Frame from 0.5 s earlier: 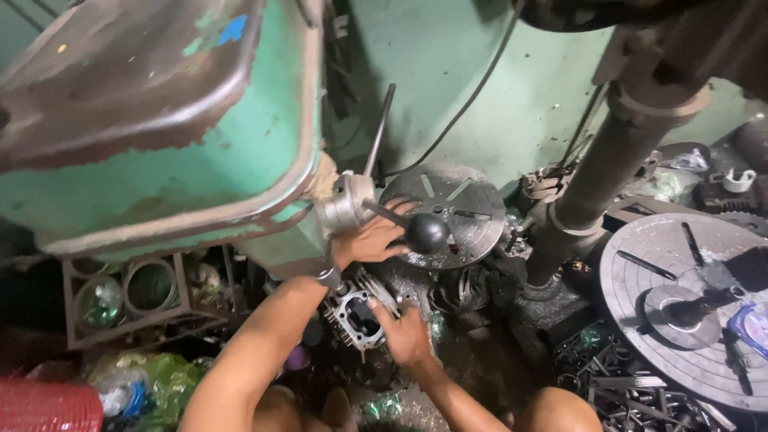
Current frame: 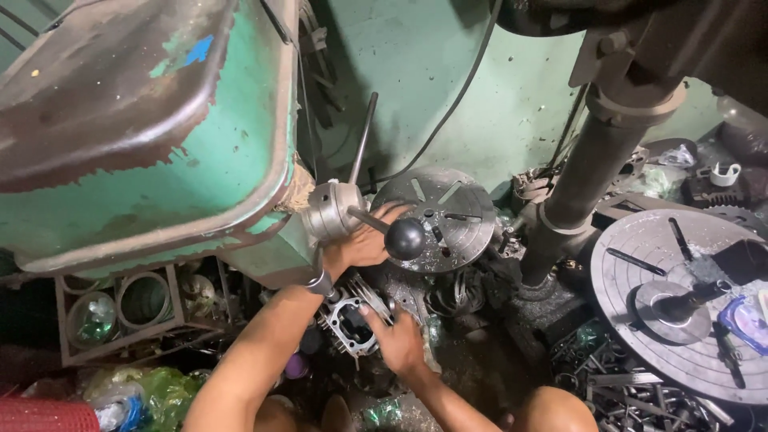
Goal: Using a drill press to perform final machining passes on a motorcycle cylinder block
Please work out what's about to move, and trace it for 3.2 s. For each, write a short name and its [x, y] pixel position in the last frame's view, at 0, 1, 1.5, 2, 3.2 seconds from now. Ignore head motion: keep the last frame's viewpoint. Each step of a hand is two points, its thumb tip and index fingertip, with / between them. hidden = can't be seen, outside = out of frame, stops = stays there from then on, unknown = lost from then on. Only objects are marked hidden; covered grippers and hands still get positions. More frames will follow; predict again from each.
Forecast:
left hand: [402, 249]/[412, 209] [315, 289]/[328, 287] [340, 264]/[331, 253] [358, 250]/[338, 251] [344, 262]/[329, 243]

